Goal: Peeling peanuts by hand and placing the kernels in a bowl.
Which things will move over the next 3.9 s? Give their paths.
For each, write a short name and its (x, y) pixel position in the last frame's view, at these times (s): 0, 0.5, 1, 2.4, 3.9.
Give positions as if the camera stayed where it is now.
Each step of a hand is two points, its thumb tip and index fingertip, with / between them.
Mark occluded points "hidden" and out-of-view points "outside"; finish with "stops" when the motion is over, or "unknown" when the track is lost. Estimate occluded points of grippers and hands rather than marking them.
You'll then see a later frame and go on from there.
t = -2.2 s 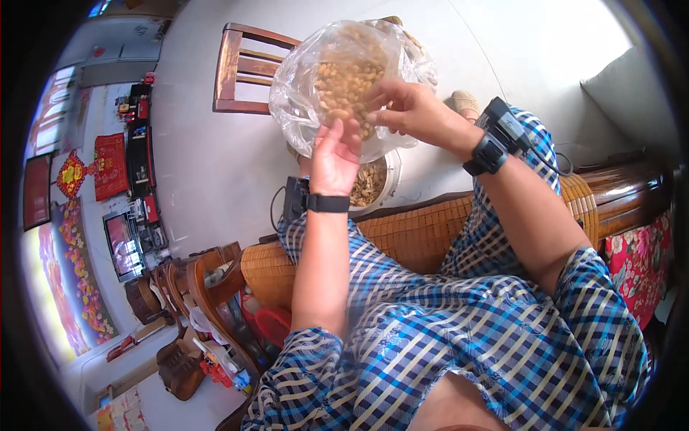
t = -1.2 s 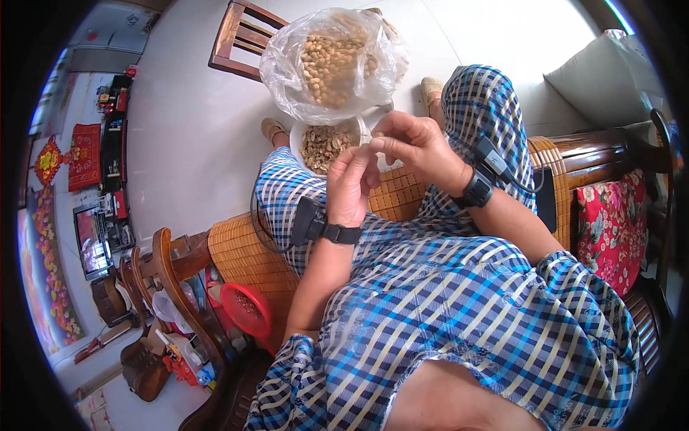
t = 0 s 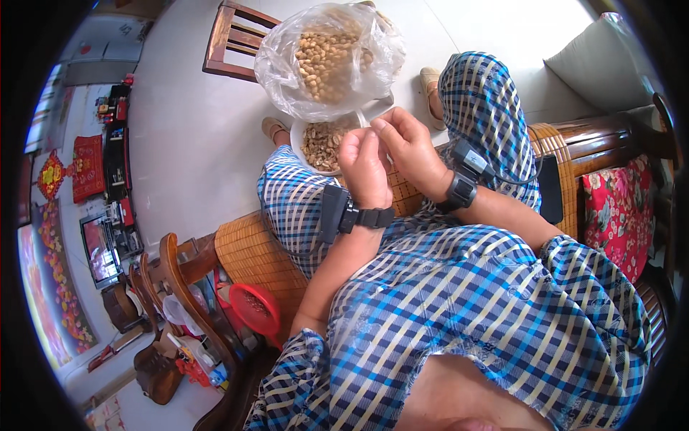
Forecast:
left hand: (370, 128)/(376, 134) (382, 118)/(384, 121) (341, 135)/(343, 138) (378, 116)/(387, 109) (358, 149)/(363, 147)
right hand: (377, 126)/(375, 128) (390, 113)/(390, 113) (382, 114)/(372, 123) (381, 105)/(377, 109) (355, 143)/(358, 140)

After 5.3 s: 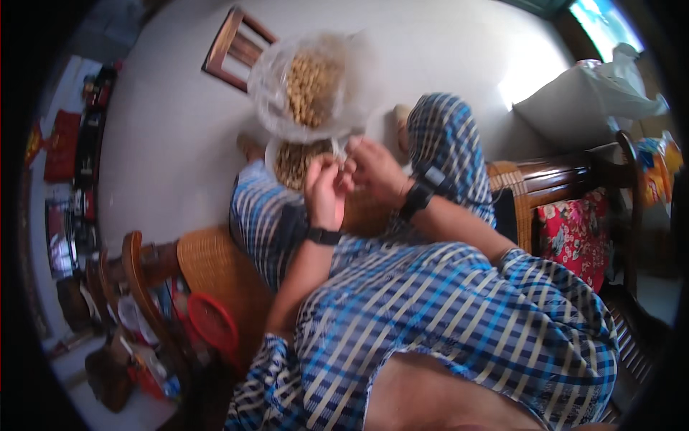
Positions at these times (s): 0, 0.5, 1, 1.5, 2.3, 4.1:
left hand: (334, 164)/(337, 160) (341, 168)/(343, 168) (343, 167)/(347, 167) (335, 169)/(338, 167) (316, 164)/(335, 161) (333, 179)/(345, 172)
right hand: (352, 143)/(350, 152) (344, 155)/(337, 163) (346, 158)/(344, 164) (348, 156)/(341, 164) (334, 171)/(336, 171) (339, 171)/(338, 174)

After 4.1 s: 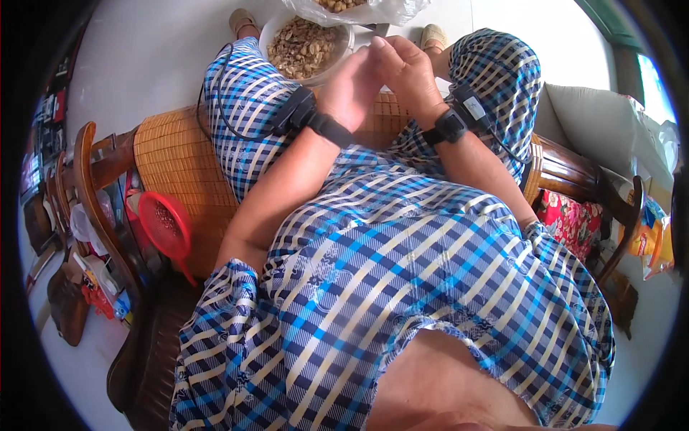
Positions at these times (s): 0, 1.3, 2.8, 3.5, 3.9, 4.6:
left hand: (363, 50)/(382, 47) (297, 21)/(305, 11) (383, 49)/(385, 42) (381, 50)/(381, 51) (382, 46)/(389, 51) (389, 55)/(394, 52)
right hand: (376, 43)/(371, 47) outside (402, 39)/(396, 46) (398, 45)/(382, 38) (402, 43)/(384, 42) (398, 42)/(379, 44)

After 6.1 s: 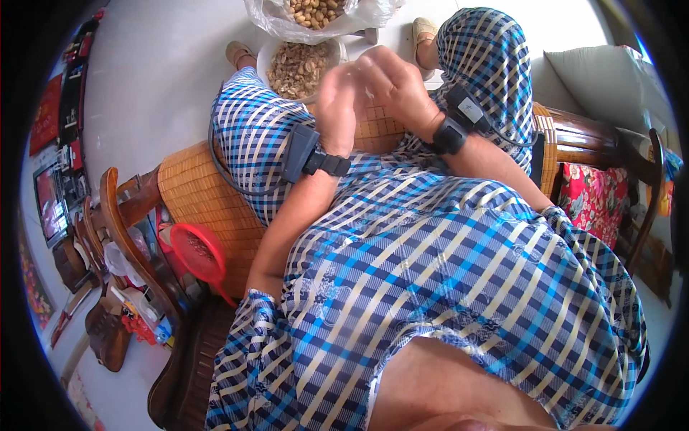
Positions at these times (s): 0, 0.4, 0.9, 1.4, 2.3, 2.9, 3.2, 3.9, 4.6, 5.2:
peanut in shell: hidden hidden hidden hidden hidden (329, 0) (354, 47) (356, 60) (363, 58) hidden
left hand: (353, 73)/(362, 67) (348, 78)/(353, 83) (334, 76)/(346, 75) (315, 76)/(325, 68) (319, 51)/(323, 47) (317, 53)/(328, 52) (327, 60)/(358, 62) (349, 68)/(349, 59) (354, 65)/(357, 63) (346, 67)/(347, 67)
right hand: (363, 65)/(363, 66) (354, 78)/(359, 74) (349, 78)/(354, 67) (278, 20)/(279, 21) outside outside (363, 36)/(358, 47) (372, 55)/(361, 56) (369, 61)/(363, 57) (385, 40)/(381, 44)

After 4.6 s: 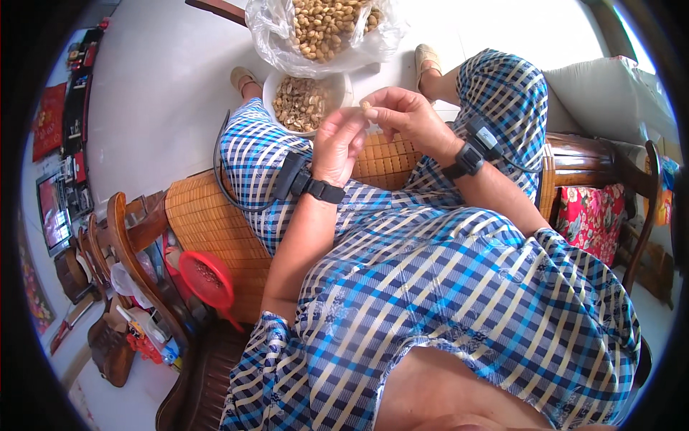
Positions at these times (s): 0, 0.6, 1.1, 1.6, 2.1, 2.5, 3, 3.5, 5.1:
peanut in shell: (366, 107) hidden hidden (363, 114) (368, 114) (368, 110) (370, 117) stops
right hand: (372, 110)/(366, 105) (384, 89)/(381, 92) (381, 95)/(370, 91) (369, 119)/(356, 107) (368, 116)/(361, 106) (371, 112)/(370, 107) (370, 120)/(374, 114) (371, 122)/(378, 115) (366, 125)/(367, 119)

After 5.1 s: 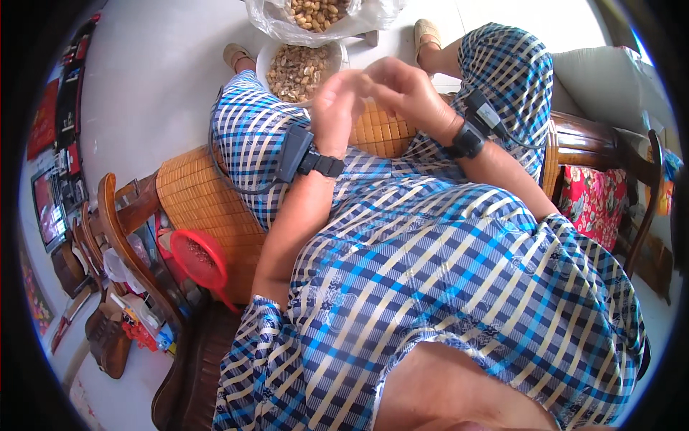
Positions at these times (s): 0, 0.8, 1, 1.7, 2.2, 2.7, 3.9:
peanut in shell: (369, 83) (351, 81) (350, 74) (341, 90) hidden hidden hidden
left hand: (354, 81)/(364, 74) (344, 78)/(351, 79) (339, 78)/(348, 77) (336, 92)/(347, 92) (346, 96)/(358, 93) (390, 84)/(395, 78) (376, 81)/(377, 83)
right hand: (367, 87)/(367, 80) (357, 91)/(352, 78) (355, 85)/(351, 75) (349, 95)/(338, 83) (321, 51)/(323, 49) (387, 54)/(371, 68) (391, 84)/(374, 72)

